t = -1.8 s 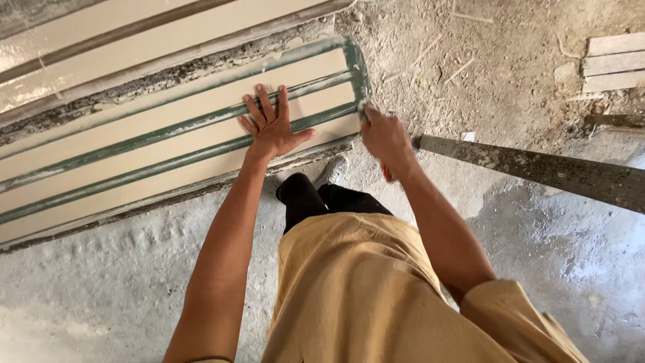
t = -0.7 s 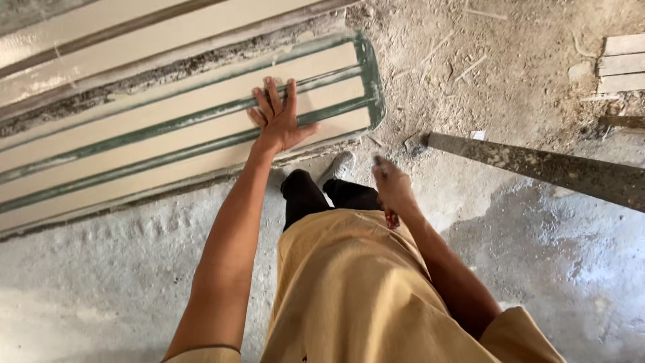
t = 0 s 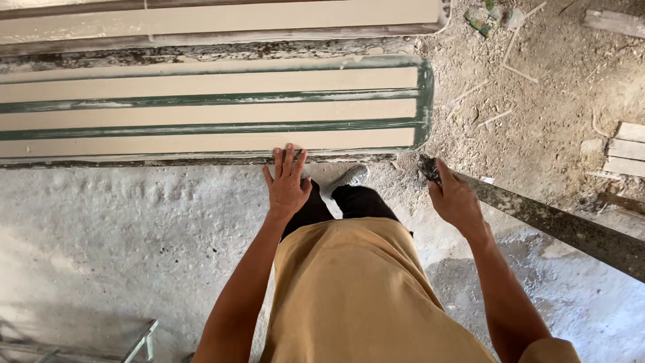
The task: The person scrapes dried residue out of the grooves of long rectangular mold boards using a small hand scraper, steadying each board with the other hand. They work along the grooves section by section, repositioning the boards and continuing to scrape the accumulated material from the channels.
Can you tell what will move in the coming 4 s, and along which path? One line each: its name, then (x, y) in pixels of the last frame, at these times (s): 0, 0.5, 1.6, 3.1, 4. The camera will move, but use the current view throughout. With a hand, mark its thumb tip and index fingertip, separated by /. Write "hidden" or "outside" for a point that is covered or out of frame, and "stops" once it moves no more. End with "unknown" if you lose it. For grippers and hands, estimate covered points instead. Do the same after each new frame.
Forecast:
small hand scraper with red handle: (430, 169) (436, 148) (409, 127) (354, 123) (149, 142)
left hand: (308, 180)/(304, 149) (325, 171)/(307, 144) (367, 156)/(348, 140) (312, 151)/(288, 139) (285, 173)/(261, 167)
right hand: (432, 183)/(439, 160) (437, 160)/(424, 142) (421, 140)/(400, 130) (353, 137)/(344, 125) (147, 157)/(153, 150)

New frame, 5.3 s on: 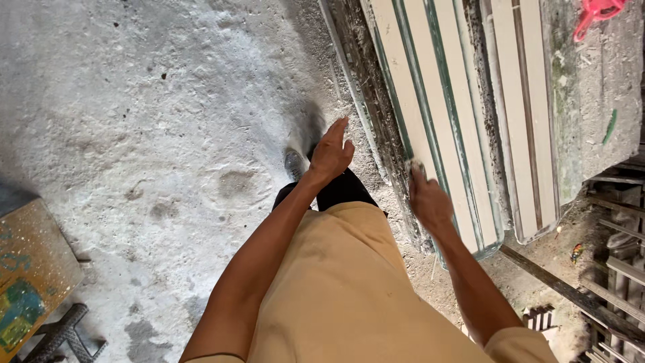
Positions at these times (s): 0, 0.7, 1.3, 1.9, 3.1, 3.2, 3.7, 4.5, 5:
small hand scraper with red handle: (416, 169) outside (375, 30) (387, 59) outside outside outside outside outside
left hand: (349, 139)/(345, 114) (346, 63)/(341, 35) (355, 41)/(349, 14) (356, 29)/(349, 4) outside outside outside outside outside
right hand: (406, 173)/(410, 160) outside (369, 40)/(366, 24) (379, 67)/(379, 55) outside outside outside outside outside

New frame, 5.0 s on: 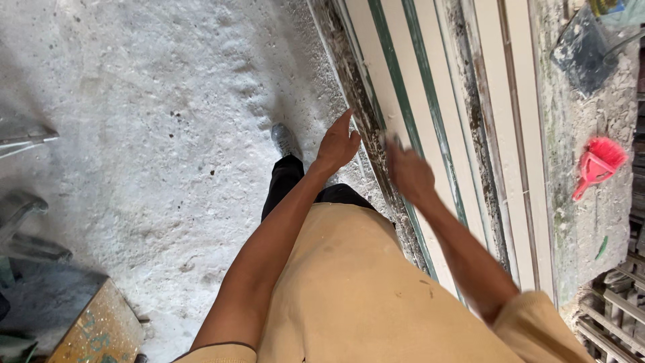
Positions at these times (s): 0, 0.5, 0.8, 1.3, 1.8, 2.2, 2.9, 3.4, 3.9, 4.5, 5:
small hand scraper with red handle: (393, 143) outside (377, 112) outside (374, 89) outside outside outside outside outside outside
left hand: (360, 127)/(352, 99) (338, 98)/(331, 68) (337, 88)/(330, 59) (335, 59)/(327, 25) (340, 42)/(332, 11) (328, 36)/(320, 6) outside outside outside outside outside
right hand: (382, 137)/(381, 123) outside (363, 114)/(369, 91) outside (361, 93)/(365, 74) outside outside outside outside outside outside

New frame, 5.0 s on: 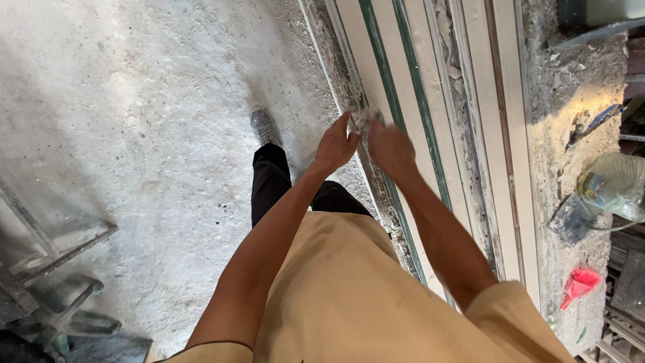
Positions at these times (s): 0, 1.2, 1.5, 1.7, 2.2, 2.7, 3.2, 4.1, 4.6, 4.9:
small hand scraper with red handle: (377, 120) (372, 115) (343, 22) (346, 29) outside (340, 41) (341, 38) outside outside outside
left hand: (357, 127)/(349, 99) (340, 93)/(332, 64) (335, 86)/(327, 58) (328, 76)/(322, 45) (319, 66)/(315, 35) (310, 20)/outside outside outside outside outside
right hand: (362, 119)/(365, 109) (356, 109)/(360, 90) (326, 21)/(330, 7) (333, 36)/(338, 14) outside (332, 48)/(338, 21) (326, 36)/(331, 10) outside outside outside

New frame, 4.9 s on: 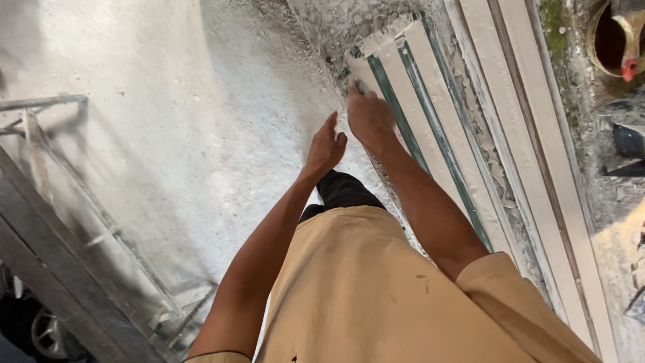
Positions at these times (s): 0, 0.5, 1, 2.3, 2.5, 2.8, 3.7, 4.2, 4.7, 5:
small hand scraper with red handle: (358, 88) (359, 95) (349, 108) (334, 208) (316, 182) (312, 132) (315, 129) (321, 120) (317, 120) (326, 120)
white string loop: hidden hidden (340, 76) (340, 76) (340, 76) (342, 83) (332, 125) (332, 135) (331, 139) (339, 123)
left hand: (342, 132)/(334, 108) (324, 110)/(317, 84) (338, 86)/(340, 62) (328, 112)/(335, 86) (345, 100)/(348, 63) (353, 102)/(361, 82) (350, 129)/(363, 145) (341, 149)/(348, 151) (339, 138)/(339, 151) (346, 131)/(342, 144)
right hand: (357, 109)/(356, 89) (353, 115)/(355, 84) (342, 128)/(343, 100) (334, 201)/(332, 198) (310, 178)/(323, 168) (299, 145)/(315, 133) (292, 130)/(314, 130) (294, 123)/(318, 125) (299, 122)/(324, 121) (313, 120)/(336, 122)

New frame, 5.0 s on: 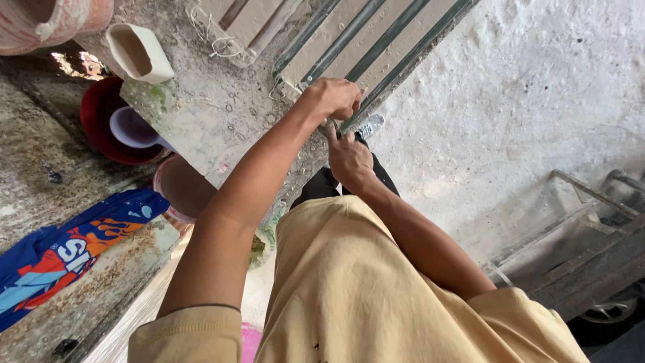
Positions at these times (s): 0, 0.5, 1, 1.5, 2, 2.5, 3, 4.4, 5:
small hand scraper with red handle: (332, 131) (325, 117) (329, 128) (318, 114) (326, 122) (334, 144) (313, 122) (311, 148) (284, 111)
white string loop: (331, 107) (300, 102) (310, 96) (324, 96) (321, 99) (328, 93) (326, 91) (278, 74) (278, 74)
left hand: (337, 108)/(350, 106) (296, 98)/(279, 95) (314, 96)/(304, 109) (331, 83)/(321, 94) (334, 81)/(325, 96) (334, 84)/(325, 94) (334, 82)/(325, 91) (286, 38)/(282, 61) (251, 142)/(253, 138)
right hand: (336, 144)/(331, 120) (333, 142)/(328, 121) (328, 140)/(322, 125) (327, 136)/(319, 118) (334, 142)/(323, 125) (336, 152)/(326, 131) (315, 132)/(319, 127) (311, 160)/(301, 136) (293, 124)/(280, 112)

